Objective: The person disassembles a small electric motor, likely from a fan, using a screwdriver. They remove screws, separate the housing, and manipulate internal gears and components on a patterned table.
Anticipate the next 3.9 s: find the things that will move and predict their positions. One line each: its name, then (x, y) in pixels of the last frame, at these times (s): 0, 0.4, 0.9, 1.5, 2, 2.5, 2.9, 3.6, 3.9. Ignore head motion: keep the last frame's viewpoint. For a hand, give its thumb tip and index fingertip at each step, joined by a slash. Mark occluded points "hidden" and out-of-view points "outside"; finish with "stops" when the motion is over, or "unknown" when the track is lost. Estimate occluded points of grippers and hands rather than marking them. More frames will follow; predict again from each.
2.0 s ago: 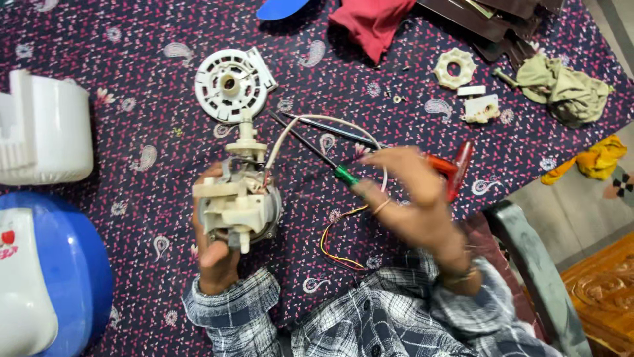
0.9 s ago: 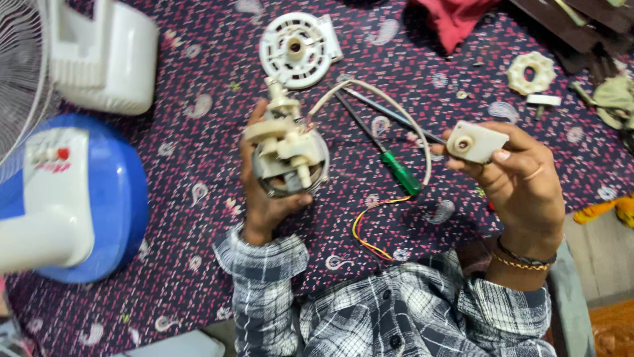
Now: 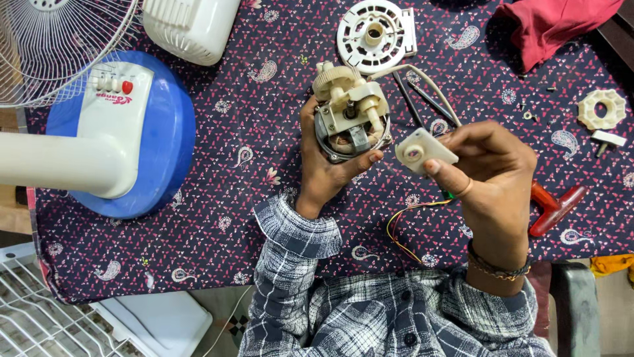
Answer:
fan motor with cream gearbox and wires: (352, 117) (349, 116) (352, 116) (354, 119) (353, 119) (355, 119) (357, 118) (367, 125) (367, 125)
cream plastic gearbox cover: (424, 153) (416, 167) (383, 143) (381, 117) (377, 121) (374, 117) (375, 115) (391, 121) (388, 121)
left hand: (379, 156)/(329, 90) (374, 152)/(325, 91) (382, 154)/(329, 90) (387, 154)/(330, 90) (385, 152)/(329, 89) (387, 151)/(328, 89) (389, 153)/(333, 93) (401, 155)/(332, 96) (402, 154)/(335, 97)
right hand: (428, 160)/(440, 147) (420, 173)/(428, 145) (395, 154)/(409, 121) (389, 135)/(391, 120) (393, 134)/(395, 116) (390, 124)/(393, 109) (399, 123)/(404, 125) (371, 136)/(413, 97) (372, 140)/(414, 110)

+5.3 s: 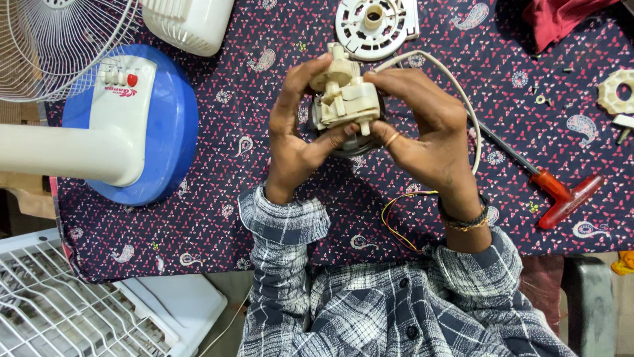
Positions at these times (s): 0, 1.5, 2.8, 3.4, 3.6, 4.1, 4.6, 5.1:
fan motor with cream gearbox and wires: (347, 111) (339, 110) (341, 108) (341, 104) (351, 95) (353, 99) stops
cream plastic gearbox cover: (351, 116) (329, 120) (326, 121) (338, 108) (354, 79) (349, 71) (360, 69) (356, 67)
left hand: (359, 124)/(325, 63) (318, 120)/(329, 80) (302, 131)/(313, 76) (344, 113)/(333, 75) (364, 88)/(346, 61) (355, 65)/(344, 59) (373, 70)/(359, 53) (366, 72)/(351, 56)
right hand: (364, 126)/(369, 77) (354, 130)/(356, 91) (346, 134)/(357, 101) (360, 116)/(369, 88) (376, 94)/(388, 65) (377, 79)/(377, 68) (384, 83)/(392, 64) (380, 83)/(378, 69)

